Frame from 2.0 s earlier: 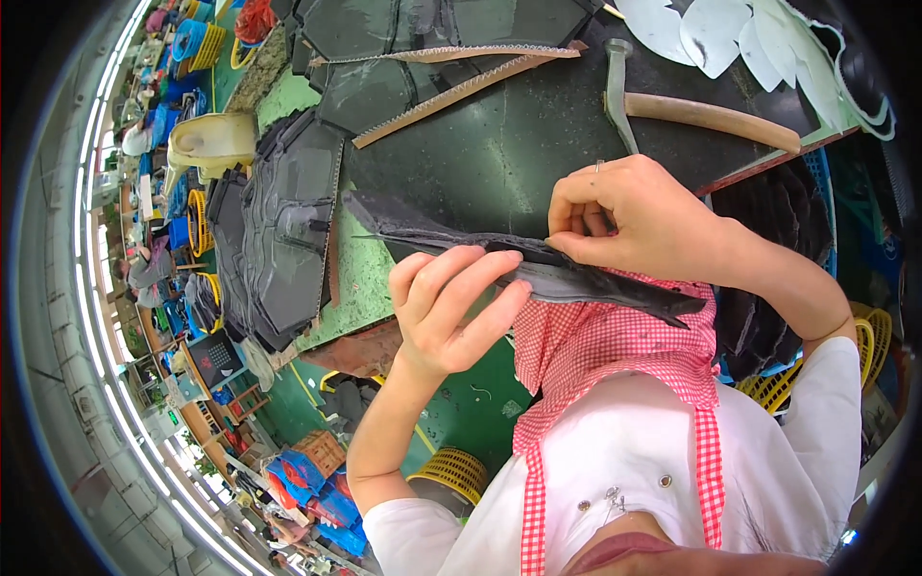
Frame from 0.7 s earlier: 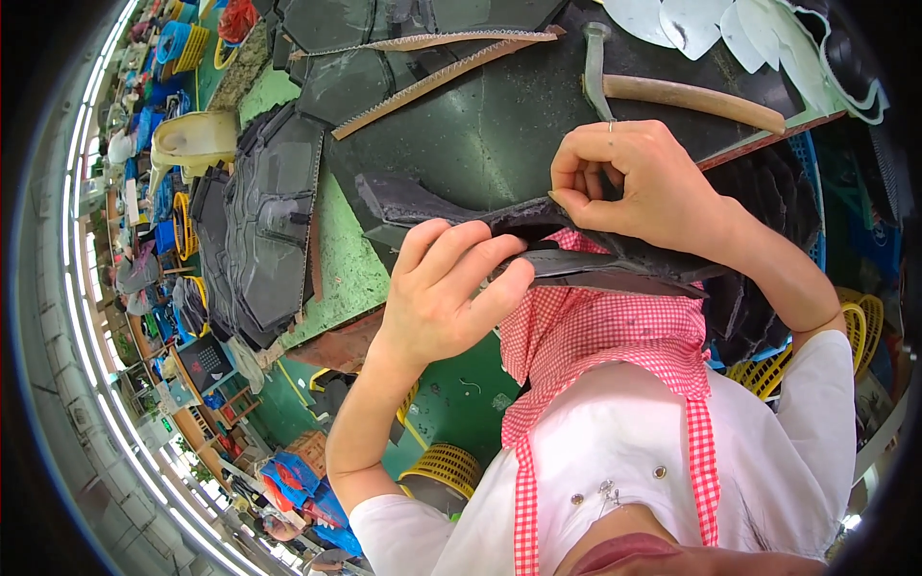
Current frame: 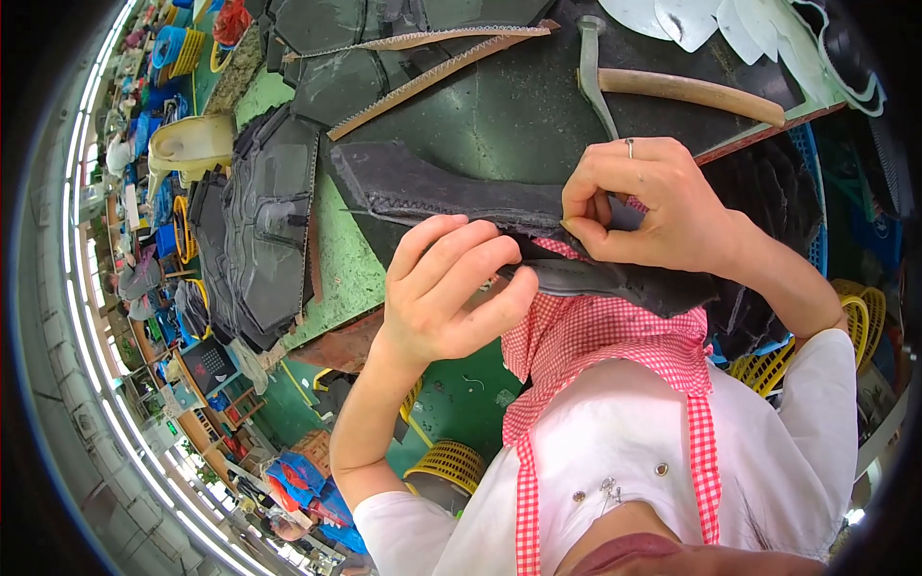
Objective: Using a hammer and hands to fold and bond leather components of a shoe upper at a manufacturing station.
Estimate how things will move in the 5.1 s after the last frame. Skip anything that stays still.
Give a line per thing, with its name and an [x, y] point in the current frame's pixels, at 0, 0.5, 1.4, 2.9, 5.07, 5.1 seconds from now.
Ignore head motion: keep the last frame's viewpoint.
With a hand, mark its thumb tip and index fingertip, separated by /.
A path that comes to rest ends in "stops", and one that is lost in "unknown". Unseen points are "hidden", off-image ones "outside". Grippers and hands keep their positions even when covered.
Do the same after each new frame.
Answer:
black shoe upper with fur collar: [526, 230] [535, 239] [393, 218] [382, 401] [665, 55] [700, 54]
left hand: [509, 279]/[526, 278] [523, 274]/[537, 269] [468, 264]/[452, 202] [451, 369]/[427, 326] [585, 185]/[652, 132] [604, 185]/[668, 139]
right hand: [582, 228]/[591, 214] [589, 227]/[589, 217] [588, 218]/[596, 199] [441, 286]/[411, 294] outside [728, 21]/outside

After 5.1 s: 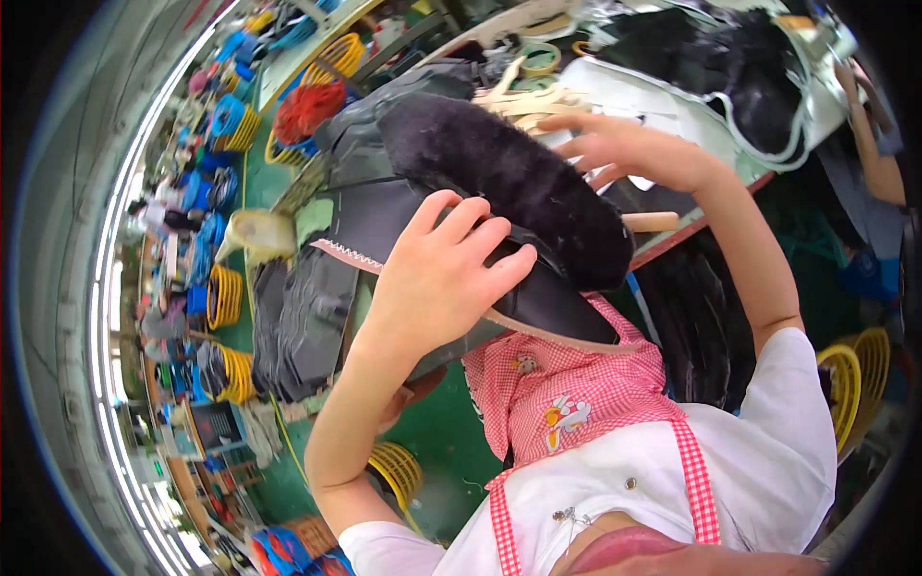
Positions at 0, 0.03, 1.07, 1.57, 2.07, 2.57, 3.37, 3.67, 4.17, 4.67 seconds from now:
black shoe upper with fur collar: [483, 223] [492, 220] [612, 197] [631, 189] [698, 63] [721, 53] [695, 46] stops
hammer with wooden handle: [634, 223] [634, 223] [634, 223] [634, 223] [634, 223] [634, 223] [634, 223] [634, 223] [634, 223] [575, 218]
dark leather panel with tan zigzag-stitched strip: hidden hidden [431, 160] [431, 160] [431, 160] [431, 160] [418, 176] [425, 190] [312, 271] [476, 328]
left hand: [495, 277]/[529, 247] [504, 277]/[538, 249] [598, 236]/[632, 233] [612, 219]/[646, 218] [653, 104]/[692, 101] [386, 190]/[403, 177] [466, 161]/[464, 138] [431, 178]/[429, 163] [286, 260]/[271, 261] [514, 290]/[519, 270]
right hand: [584, 134]/[548, 137] [576, 170]/[553, 144] [668, 187]/[653, 161] [693, 177]/[669, 156] [732, 65]/[724, 48] [767, 23]/[774, 15] [489, 132]/[467, 121] [479, 154]/[470, 147] [472, 155]/[479, 136] [576, 232]/[571, 208]

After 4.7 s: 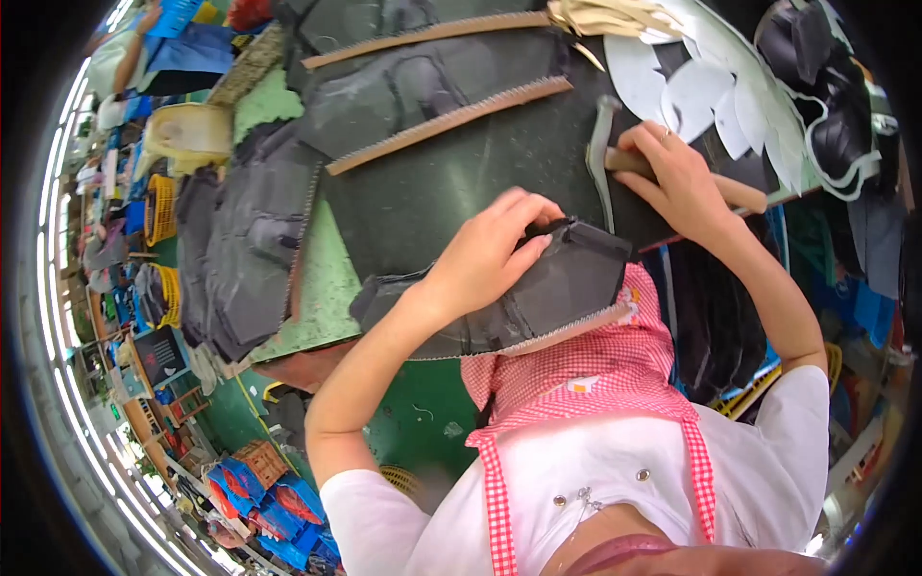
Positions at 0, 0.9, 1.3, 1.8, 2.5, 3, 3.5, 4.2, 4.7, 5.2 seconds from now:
hammer with wooden handle: [663, 170] [681, 201] [652, 212] [625, 254] [612, 230] [595, 260] [592, 237] [564, 235] [557, 238] [540, 234]
dark leather panel with tan zigzag-stitched strip: [497, 295] [515, 283] [516, 283] [514, 291] [514, 297] [512, 295] [511, 293] [506, 299] stops
left hand: [545, 241]/[556, 215] [545, 238]/[565, 225] [548, 232]/[557, 219] [541, 242]/[552, 224] [532, 256]/[536, 244] [511, 261]/[524, 250] [493, 265]/[506, 250] [489, 272]/[491, 258] [500, 274]/[495, 261] [488, 273]/[484, 263]
right hand: [628, 178]/[632, 148] [641, 243]/[641, 207] [625, 250]/[630, 222] [613, 259]/[613, 236] [594, 239]/[596, 205] [592, 272]/[580, 241] [566, 271]/[565, 228] [541, 253]/[549, 228] [540, 268]/[538, 234] [526, 262]/[533, 230]

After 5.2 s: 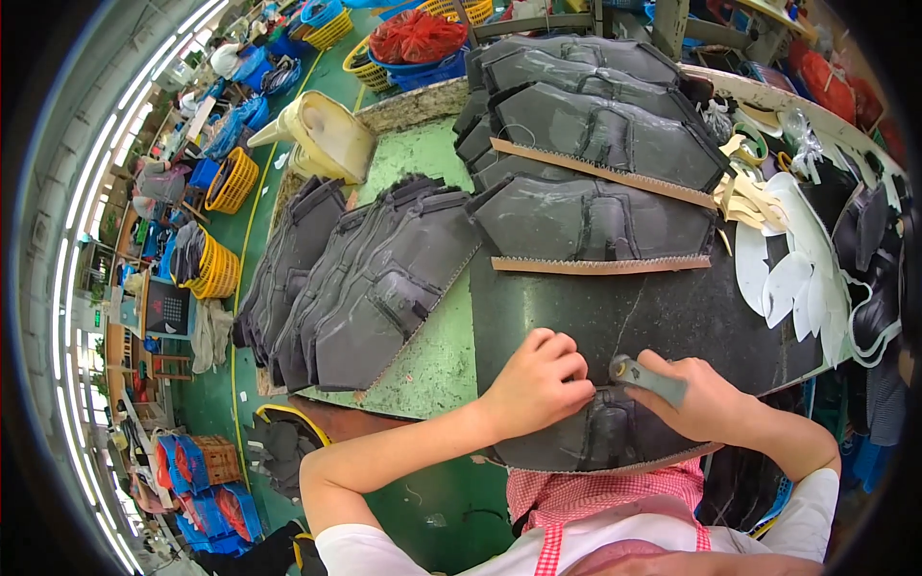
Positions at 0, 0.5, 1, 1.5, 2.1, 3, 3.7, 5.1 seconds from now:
hammer with wooden handle: [660, 383] [648, 383] [629, 415] [704, 361] [687, 368] [669, 385] [644, 388] [726, 222]
dark leather panel with tan zigzag-stitched strip: [608, 429] [610, 431] [599, 436] [643, 419] [654, 420] [642, 419] [638, 413] [381, 272]
left hand: [587, 400]/[589, 392] [580, 394]/[581, 384] [567, 394]/[566, 381] [603, 392]/[598, 384] [606, 393]/[615, 380] [567, 379]/[581, 370] [567, 387]/[570, 377] [336, 301]/[310, 262]
right hand: [634, 401]/[647, 376] [643, 408]/[635, 377] [633, 422]/[625, 395] [671, 374]/[678, 356] [674, 393]/[666, 359] [636, 388]/[643, 364] [624, 388]/[635, 373] [680, 197]/[686, 199]

